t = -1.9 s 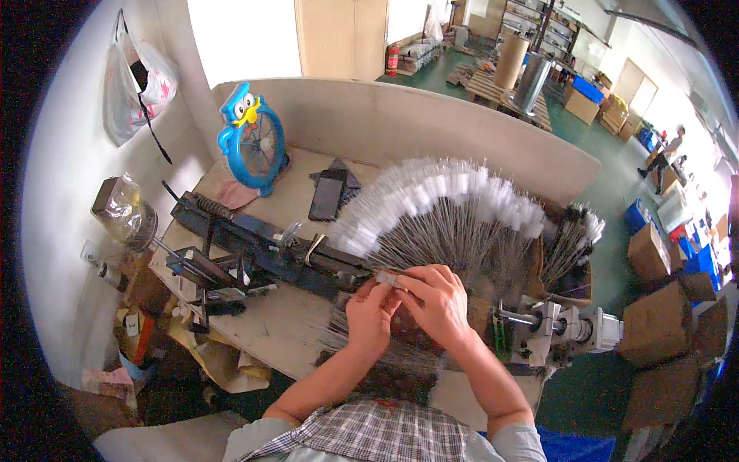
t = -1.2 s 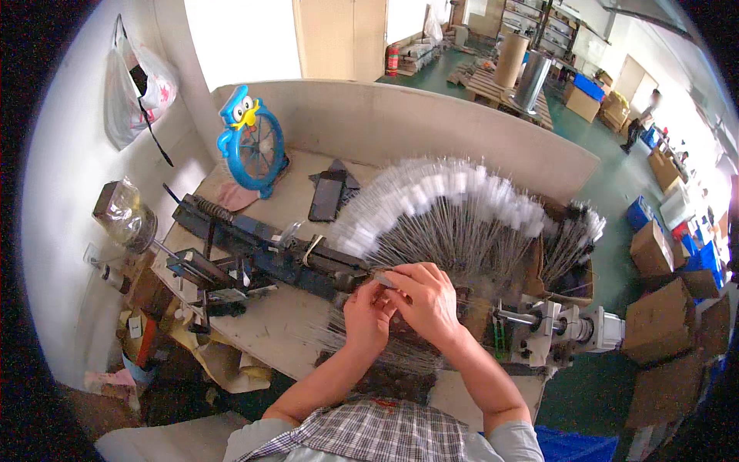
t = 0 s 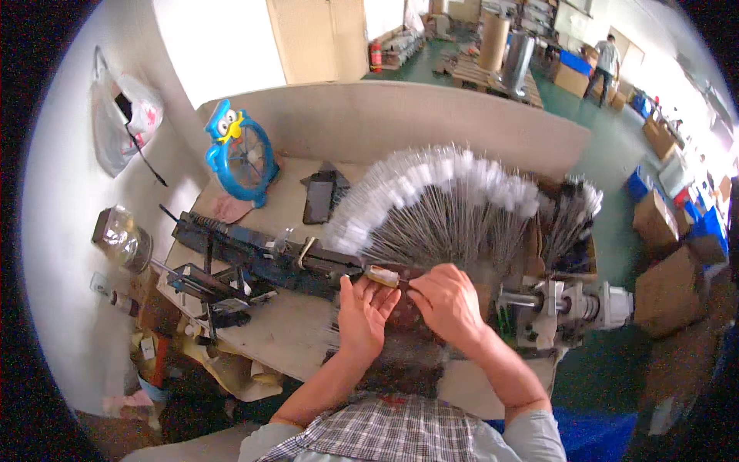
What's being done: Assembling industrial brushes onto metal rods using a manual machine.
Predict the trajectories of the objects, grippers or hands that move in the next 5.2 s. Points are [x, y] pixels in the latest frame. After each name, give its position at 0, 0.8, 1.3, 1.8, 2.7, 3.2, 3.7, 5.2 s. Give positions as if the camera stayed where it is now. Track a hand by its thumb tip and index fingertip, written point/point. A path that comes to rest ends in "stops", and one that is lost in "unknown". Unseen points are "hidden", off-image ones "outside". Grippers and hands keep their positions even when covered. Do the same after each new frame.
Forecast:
white clamp lever handle: hidden [311, 284] [311, 284] [311, 284] [311, 284] [311, 284] [311, 284] [366, 306]
white-bristled wire brush: [385, 273] [394, 278] [394, 278] [394, 278] [430, 273] hidden hidden hidden
white-bristled wire brush: hidden hidden hidden hidden [420, 293] [446, 271] [470, 293] [381, 273]
left hand: [341, 278]/[376, 273] [181, 325]/[193, 327] [339, 316]/[341, 312] [308, 302]/[333, 314] [432, 265]/[436, 252] [425, 270]/[439, 267] [440, 271]/[455, 284] [374, 297]/[376, 296]
right hand: [416, 295]/[416, 285] [458, 345]/[455, 339] [477, 347]/[470, 340] [481, 351]/[479, 344] [487, 291]/[487, 286] [474, 277]/[474, 269] [496, 298]/[497, 294] [404, 283]/[402, 277]

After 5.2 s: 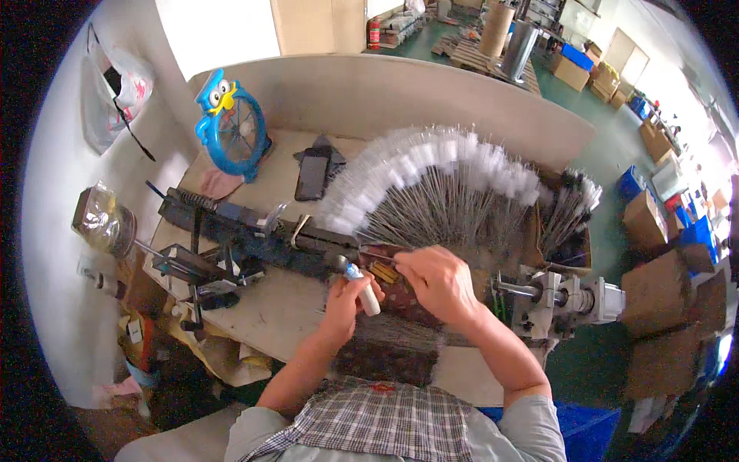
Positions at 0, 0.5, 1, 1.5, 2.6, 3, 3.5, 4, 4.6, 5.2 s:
small yellow bristle clip: [383, 271] [385, 282] [382, 286] [422, 261] [383, 260] stops
left hand: [371, 281]/[373, 279] [305, 277]/[304, 279] [243, 285]/[249, 287] [399, 273]/[405, 276] [369, 257]/[385, 268] [352, 258]/[371, 261] [371, 261]/[371, 264] [370, 262]/[374, 264] [363, 262]/[375, 264] [371, 261]/[376, 261]
right hand: [406, 268]/[403, 261] [394, 286]/[392, 281] [397, 290]/[389, 276] [434, 267]/[436, 256] [391, 253]/[389, 250] [375, 263]/[377, 244] [396, 270]/[389, 256] [390, 269]/[384, 254] [387, 269]/[386, 247] [390, 269]/[387, 249]

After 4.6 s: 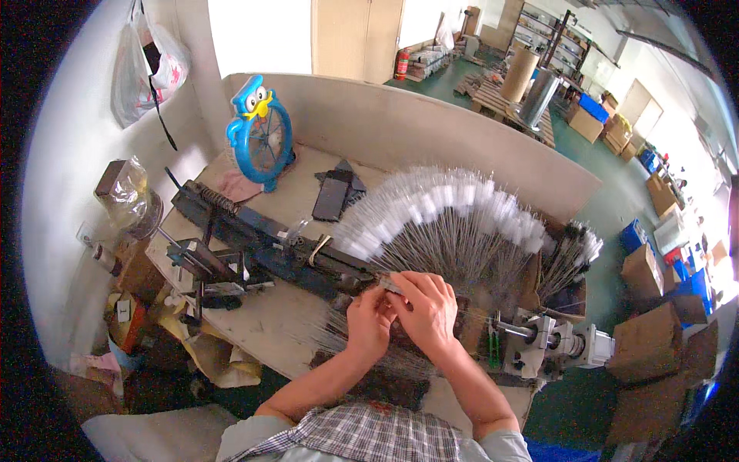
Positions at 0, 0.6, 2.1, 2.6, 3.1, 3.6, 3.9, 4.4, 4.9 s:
white clamp lever handle: [367, 309] [367, 309] [367, 309] [367, 309] [367, 309] [347, 290] [333, 290] stops
white-bristled wire brush: [388, 282] [389, 284] [420, 296] [420, 296] [420, 296] [420, 296] [420, 296] [406, 307] [428, 291]
left hand: [372, 288]/[383, 291] [380, 288]/[385, 289] [366, 304]/[376, 298] [173, 298]/[184, 301] [261, 314]/[270, 315] [335, 269]/[358, 283] [364, 336]/[377, 355] [462, 318]/[466, 310] [434, 274]/[445, 264]
right hand: [395, 297]/[397, 277] [398, 298]/[398, 279] [426, 317]/[427, 306] [414, 356]/[415, 348] [436, 355]/[438, 350] [445, 365]/[439, 353] [492, 354]/[487, 343] [506, 309]/[507, 297] [474, 318]/[473, 314]

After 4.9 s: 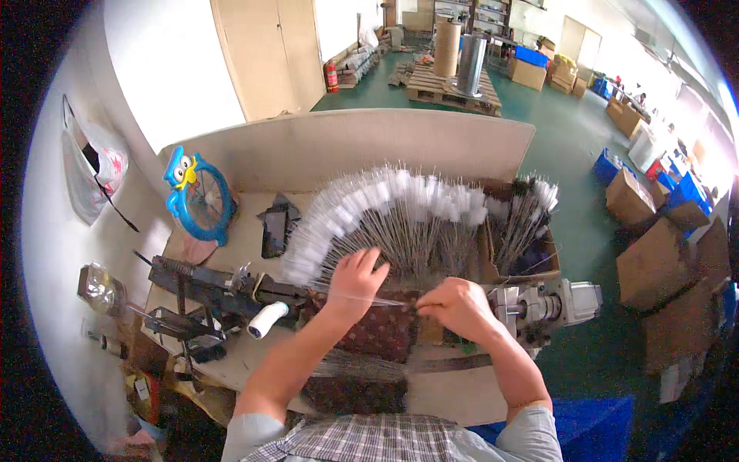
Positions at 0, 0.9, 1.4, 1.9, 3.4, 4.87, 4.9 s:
white clamp lever handle: [267, 319] [326, 330] [309, 321] [325, 331] stops
small yellow bristle clip: hidden hidden hidden [344, 321] [389, 314] [340, 303] [342, 301]
white-bristled wire brush: [398, 305] [315, 298] [327, 299] [339, 301] stops
left hand: [377, 277]/[386, 264] [331, 327]/[318, 338] [335, 326]/[327, 326] [227, 335]/[237, 339] [359, 307]/[366, 308] [328, 304]/[332, 304] [330, 304]/[333, 304]
right hand: [422, 311]/[421, 307] [325, 304]/[328, 299] [346, 315]/[338, 306] [355, 323]/[346, 313] [394, 311]/[392, 300] [345, 310]/[338, 298] [349, 310]/[342, 298]

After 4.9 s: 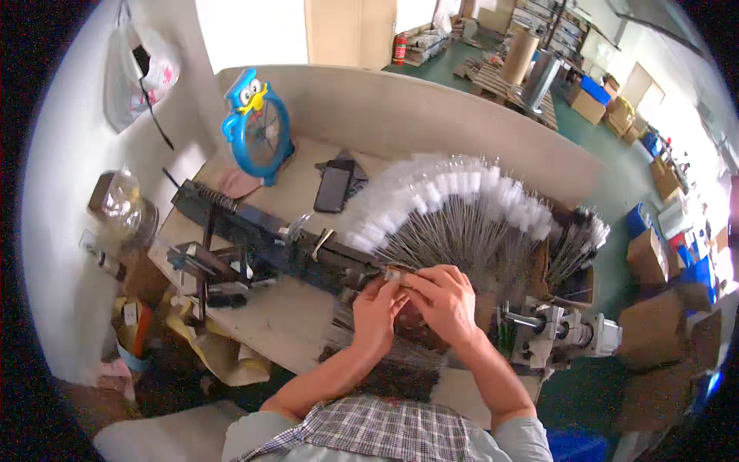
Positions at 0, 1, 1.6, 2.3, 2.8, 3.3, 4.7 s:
white-bristled wire brush: [394, 275] [393, 275] [389, 273] [398, 275] [407, 278] [418, 285] [418, 285]
left hand: [393, 281]/[396, 281] [388, 283]/[392, 280] [386, 276]/[391, 283] [388, 281]/[394, 278] [369, 282]/[390, 278] [193, 304]/[205, 303] [399, 358]/[406, 378]
right hand: [413, 291]/[411, 278] [407, 290]/[407, 273] [401, 292]/[398, 272] [412, 291]/[412, 275] [430, 300]/[431, 289] [433, 348]/[431, 341] [530, 336]/[529, 330]

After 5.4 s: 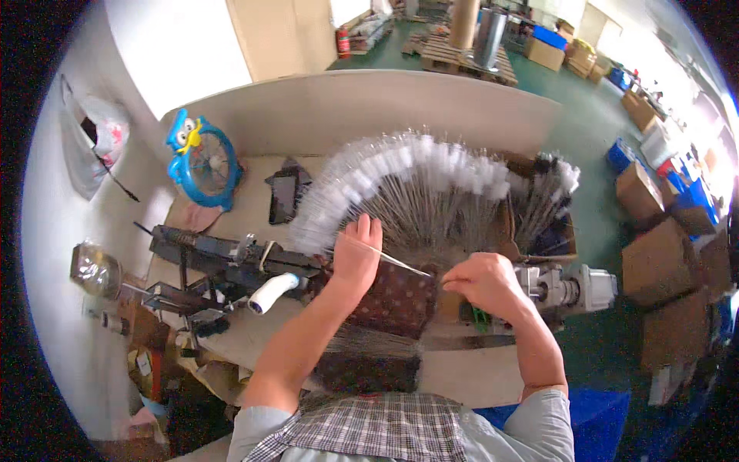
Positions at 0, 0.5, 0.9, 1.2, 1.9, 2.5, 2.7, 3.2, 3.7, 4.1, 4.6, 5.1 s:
white clamp lever handle: [273, 292] [273, 292] [328, 305] [333, 305] [325, 305] [325, 305] [325, 305] [325, 305] [325, 305] [325, 305] [325, 305] hidden
small yellow bristle clip: [353, 283] [353, 283] [353, 283] [353, 283] [353, 283] [353, 283] [353, 283] [353, 283] [368, 303] [390, 274] [401, 288] [348, 269]
thin metal wire rod: hidden hidden hidden [424, 281] [360, 273] [360, 273] [360, 273] [360, 273] [360, 273] [360, 273] [360, 273] hidden
small white bristle tuft: hidden hidden hidden hidden hidden hidden hidden [239, 302] [291, 309] [376, 273] [383, 273] [347, 272]
left hand: [368, 238]/[369, 233] [299, 310]/[309, 312] [339, 295]/[338, 309] [340, 297]/[341, 298] [290, 317]/[287, 313] [259, 320]/[262, 317] [244, 306]/[253, 309] [235, 306]/[240, 308] [288, 314]/[292, 319] [372, 281]/[378, 282] [380, 279]/[385, 281] [344, 278]/[353, 284]
right hand: [448, 286]/[447, 282] [330, 275]/[333, 272] [334, 272]/[341, 269] [347, 286]/[341, 280] [381, 243]/[382, 244] [389, 238]/[398, 232] [385, 232]/[395, 226] [372, 264]/[374, 254] [384, 305]/[379, 296] [407, 276]/[407, 264] [416, 286]/[412, 276] [354, 269]/[357, 262]

